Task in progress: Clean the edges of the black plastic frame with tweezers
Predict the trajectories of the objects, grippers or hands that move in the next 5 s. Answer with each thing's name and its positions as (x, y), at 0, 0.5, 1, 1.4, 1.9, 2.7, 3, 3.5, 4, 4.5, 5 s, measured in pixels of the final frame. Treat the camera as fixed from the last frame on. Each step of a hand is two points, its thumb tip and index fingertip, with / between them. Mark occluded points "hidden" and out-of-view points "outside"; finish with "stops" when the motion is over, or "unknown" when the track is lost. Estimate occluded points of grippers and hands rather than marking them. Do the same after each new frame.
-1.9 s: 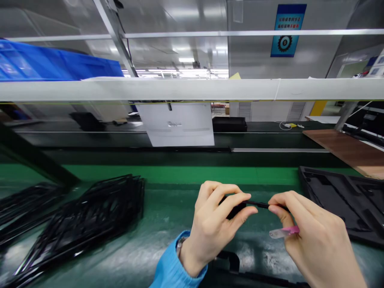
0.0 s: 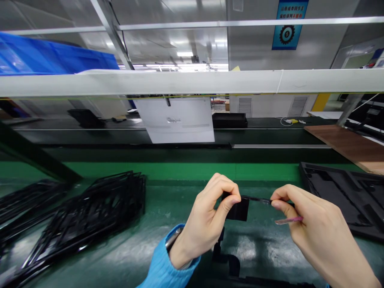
black plastic frame: (267, 242) (270, 240) (275, 239) (276, 240) (272, 221) (273, 233) (274, 233) (281, 236) (287, 238) (288, 233) (279, 224)
pink tweezers: (293, 220) (290, 217) (297, 214) (295, 214) (281, 223) (267, 228) (267, 228) (272, 224) (287, 221) (294, 205) (273, 189)
left hand: (239, 194)/(236, 205) (231, 200)/(241, 191) (234, 197)/(241, 195) (234, 197)/(242, 199) (239, 193)/(245, 202) (235, 200)/(241, 211) (235, 207)/(242, 213) (230, 205)/(238, 207) (232, 185)/(236, 181) (222, 190)/(223, 193) (214, 199)/(215, 202)
right hand: (283, 202)/(279, 209) (285, 201)/(280, 206) (293, 201)/(285, 203) (294, 202)/(283, 204) (274, 203)/(266, 207) (273, 209)/(255, 212) (276, 213)/(255, 212) (280, 205)/(263, 207) (290, 206)/(273, 205) (290, 195)/(278, 201) (272, 181)/(270, 189)

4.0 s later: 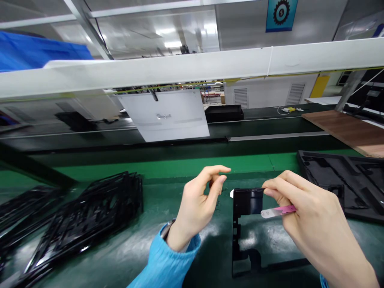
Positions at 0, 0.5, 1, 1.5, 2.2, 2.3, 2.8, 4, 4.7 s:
black plastic frame: (282, 228) (283, 223) (275, 214) outside (227, 271) (228, 270) (228, 265) (226, 270) (226, 268)
pink tweezers: (282, 211) (289, 195) (268, 180) (265, 225) (259, 212) (258, 212) (257, 214) stops
left hand: (224, 178)/(229, 174) (218, 184)/(220, 187) (210, 194)/(212, 196) (224, 235)/(224, 229) (251, 254)/(247, 234) (251, 253)/(247, 234) (252, 250)/(247, 234) stops
right hand: (285, 196)/(268, 196) (285, 185)/(273, 191) (267, 171)/(265, 180) (263, 223)/(271, 239) (254, 211)/(255, 220) (253, 213)/(254, 222) stops

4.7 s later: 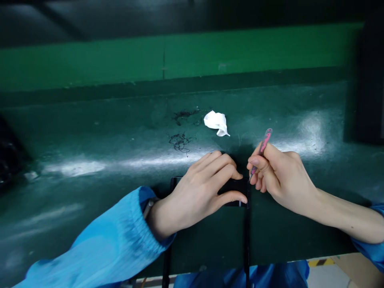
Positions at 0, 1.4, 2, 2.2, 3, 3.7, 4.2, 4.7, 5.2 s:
pink tweezers: (260, 154) (267, 153) hidden hidden hidden hidden hidden hidden hidden
left hand: (249, 201)/(239, 181) (247, 203)/(239, 181) (240, 182)/(245, 180) (244, 180)/(243, 183) (238, 181)/(242, 189) (237, 185)/(241, 194) (239, 193)/(240, 201) (240, 195)/(246, 198) (239, 188)/(244, 192)
right hand: (251, 155)/(253, 168) (258, 153)/(257, 167) (214, 248)/(221, 250) (213, 248)/(218, 248) (214, 248)/(220, 250) (214, 251)/(221, 251) (215, 250)/(220, 250) (215, 250)/(219, 248) (215, 249)/(219, 247)

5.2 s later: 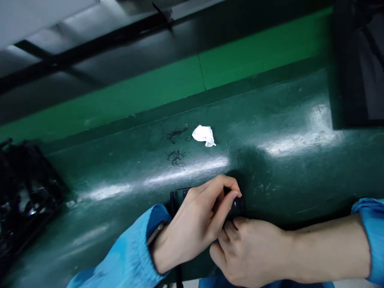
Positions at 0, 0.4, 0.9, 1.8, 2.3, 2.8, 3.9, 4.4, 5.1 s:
left hand: (232, 193)/(238, 196) (233, 195)/(236, 198) (223, 203)/(232, 199) (231, 191)/(238, 197) (229, 192)/(234, 199) (233, 200)/(239, 202) (235, 204)/(242, 199) (235, 196)/(244, 194) (208, 168)/(208, 165)
right hand: (222, 254)/(227, 252) (221, 254)/(228, 255) (222, 255)/(227, 255) (222, 257)/(224, 250) (221, 257)/(224, 250) (222, 253)/(229, 253) (222, 254)/(228, 252) (223, 253)/(229, 255) (206, 268)/(227, 266)

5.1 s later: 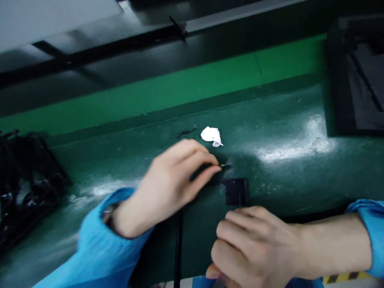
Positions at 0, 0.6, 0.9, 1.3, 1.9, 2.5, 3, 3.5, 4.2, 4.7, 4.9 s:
black plastic frame: (213, 229) (210, 220) (210, 220) (209, 220) (210, 219) (211, 220) (211, 220) (211, 221) (213, 218) stops
pink tweezers: (221, 280) (256, 158) (254, 160) (254, 159) (254, 156) (255, 156) (255, 156) (253, 157) (261, 151) (258, 155) (256, 154)
left hand: (215, 165)/(215, 163) (231, 170)/(232, 172) (230, 168)/(229, 171) (231, 167)/(230, 171) (233, 169)/(230, 172) (232, 168)/(230, 172) (233, 168)/(230, 172) (232, 169)/(229, 172) (229, 165)/(228, 169) stops
right hand: (213, 255)/(231, 257) (245, 159)/(248, 177) (241, 163)/(250, 180) (240, 163)/(249, 178) (243, 158)/(248, 171) (242, 159)/(249, 172) (243, 159)/(248, 173) (242, 160)/(247, 174) (245, 155)/(251, 169) (243, 159)/(247, 170) (240, 159)/(246, 169)

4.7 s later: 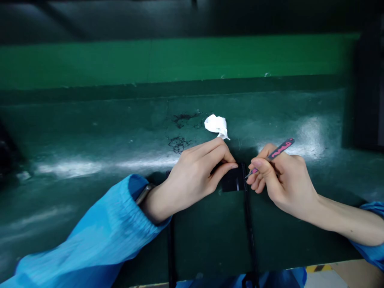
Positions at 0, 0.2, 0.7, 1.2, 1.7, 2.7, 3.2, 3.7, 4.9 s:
pink tweezers: (270, 158) (268, 156) (265, 157) (281, 150) (271, 157) (269, 158) (268, 158) (293, 163) (220, 276)
left hand: (233, 162)/(230, 168) (234, 162)/(230, 167) (235, 163)/(230, 170) (235, 163)/(232, 168) (234, 162)/(231, 168) (234, 162)/(231, 167) (234, 162)/(231, 167) (235, 164)/(237, 163) (237, 174)/(238, 179)
right hand: (253, 160)/(254, 172) (250, 159)/(253, 171) (247, 158)/(253, 173) (265, 153)/(261, 168) (254, 161)/(256, 177) (252, 158)/(252, 175) (255, 157)/(256, 174) (275, 169)/(263, 182) (223, 247)/(235, 253)

